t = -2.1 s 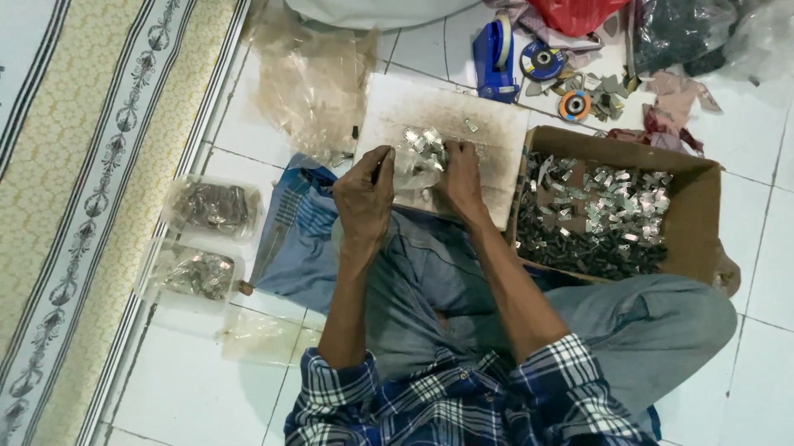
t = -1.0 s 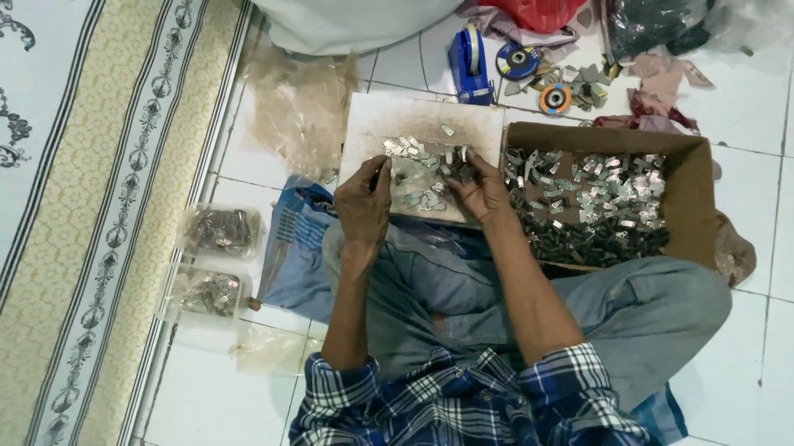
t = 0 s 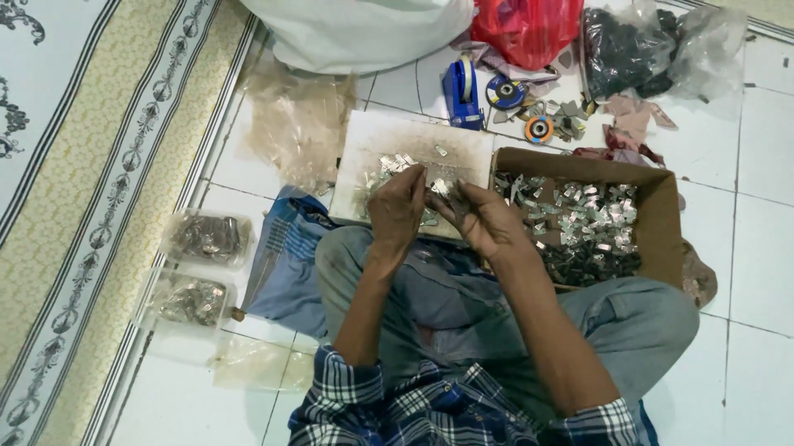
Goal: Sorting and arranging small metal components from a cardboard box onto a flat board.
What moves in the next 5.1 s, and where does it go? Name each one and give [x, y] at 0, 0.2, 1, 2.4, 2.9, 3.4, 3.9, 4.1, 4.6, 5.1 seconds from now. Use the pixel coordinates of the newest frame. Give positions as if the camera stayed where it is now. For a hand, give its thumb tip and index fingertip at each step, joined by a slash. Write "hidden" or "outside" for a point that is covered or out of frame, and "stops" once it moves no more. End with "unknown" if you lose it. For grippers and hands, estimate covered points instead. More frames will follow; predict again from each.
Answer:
small clear plastic bag: [429, 196] [429, 195] [428, 189] [411, 167] [412, 168] [411, 166] [404, 166] [403, 166] stops
bunch of small shiny metal pieces: [409, 180] [405, 179] [391, 173] [420, 172] [420, 164] stops
left hand: [424, 172]/[426, 169] [420, 177]/[423, 172] [418, 172]/[419, 167] [391, 142]/[394, 141] [392, 145]/[396, 144] [391, 145]/[396, 145] [384, 144]/[390, 143] [385, 145]/[388, 143] [380, 149]/[384, 149] [378, 150]/[383, 149]
right hand: [461, 183]/[460, 186] [456, 176]/[450, 176] [459, 158]/[434, 179] [444, 175]/[444, 165] [438, 180]/[430, 175] [438, 174]/[433, 173] [461, 179]/[449, 182] [462, 176]/[454, 167] [443, 161]/[446, 155] [458, 154]/[456, 164]

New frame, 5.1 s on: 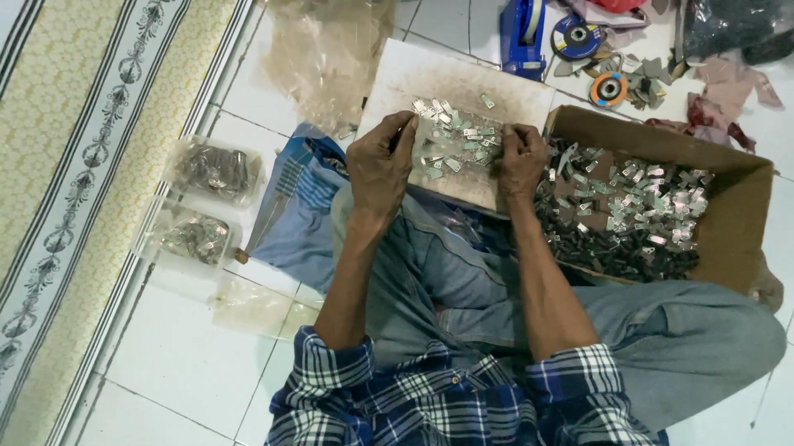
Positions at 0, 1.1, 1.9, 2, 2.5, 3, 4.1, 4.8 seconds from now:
small clear plastic bag: [433, 146] [428, 146] [416, 145] [408, 144] [404, 146] [443, 135] [475, 136] [472, 120]
bunch of small shiny metal pieces: [454, 134] [456, 135] [462, 133] [462, 133] [440, 116] [442, 126] [482, 165] [472, 164]
left hand: [411, 119]/[418, 117] [405, 119]/[409, 116] [394, 122]/[395, 117] [383, 120]/[385, 115] [377, 133]/[378, 127] [430, 109]/[432, 107] [473, 103]/[475, 102] [461, 87]/[465, 85]
right hand: [507, 125]/[502, 136] [471, 186]/[467, 165] [483, 208]/[484, 189] [473, 198]/[498, 165] [424, 151]/[455, 95] [473, 160]/[466, 138] [487, 124]/[487, 108] [488, 105]/[500, 94]

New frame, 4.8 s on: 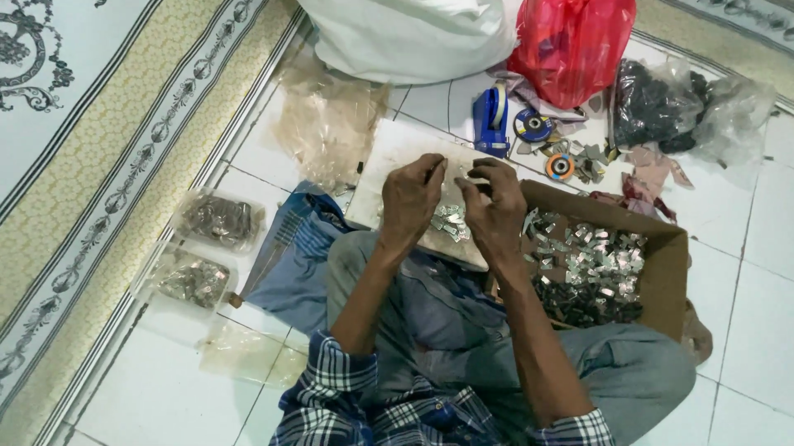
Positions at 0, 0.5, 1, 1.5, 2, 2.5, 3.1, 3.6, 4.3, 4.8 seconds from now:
small clear plastic bag: [452, 188] [480, 149] [477, 172] [457, 198] [460, 199] [462, 189] [452, 192] [453, 192] [448, 179] [443, 179]
left hand: [444, 164]/[446, 163] [477, 105]/[477, 103] [470, 137]/[471, 137] [443, 171]/[446, 171] [451, 173]/[447, 172] [449, 163]/[451, 161] [447, 164]/[454, 162] [447, 165]/[453, 164] [432, 151]/[435, 150] [429, 151]/[433, 153]
right hand: [463, 179]/[472, 172] [393, 235]/[406, 203] [431, 218]/[439, 207] [465, 191]/[476, 175] [457, 226]/[455, 213] [475, 212]/[480, 201] [459, 184]/[463, 171] [459, 185]/[452, 174] [431, 238]/[465, 213] [447, 216]/[432, 196]

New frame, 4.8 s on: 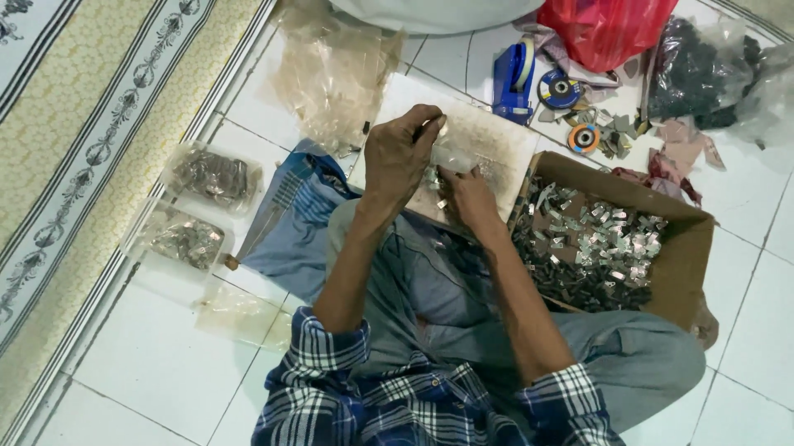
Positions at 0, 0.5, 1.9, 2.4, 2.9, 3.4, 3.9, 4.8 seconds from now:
small clear plastic bag: [454, 154] [465, 162] [467, 153] [442, 140] [441, 143] [444, 154] [439, 186] [469, 152]
bunch of small shiny metal pieces: [443, 188] [456, 199] [452, 210] [447, 189] [440, 171] [435, 184] [455, 194] [433, 213]
left hand: [441, 120]/[445, 122] [455, 128]/[457, 125] [452, 125]/[456, 122] [426, 105]/[432, 102] [427, 114]/[430, 114] [429, 125]/[429, 125] [427, 163]/[428, 163] [459, 126]/[466, 127]
right hand: [454, 190]/[440, 167] [476, 200]/[469, 185] [475, 149]/[497, 127] [434, 212]/[465, 180] [416, 178]/[448, 141] [435, 210]/[442, 180] [457, 195]/[460, 181] [491, 134]/[498, 119]

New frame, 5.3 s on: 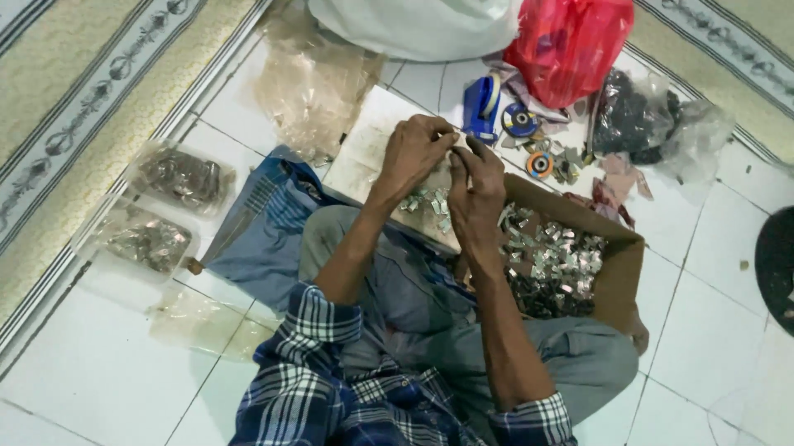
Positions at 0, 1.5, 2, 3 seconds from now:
left hand: [453, 135]/[456, 137] [439, 123]/[439, 128] [435, 129]/[435, 133] [436, 124]/[438, 127]
right hand: [456, 153]/[459, 144] [428, 205]/[431, 180] [434, 202]/[437, 185] [445, 144]/[444, 139]

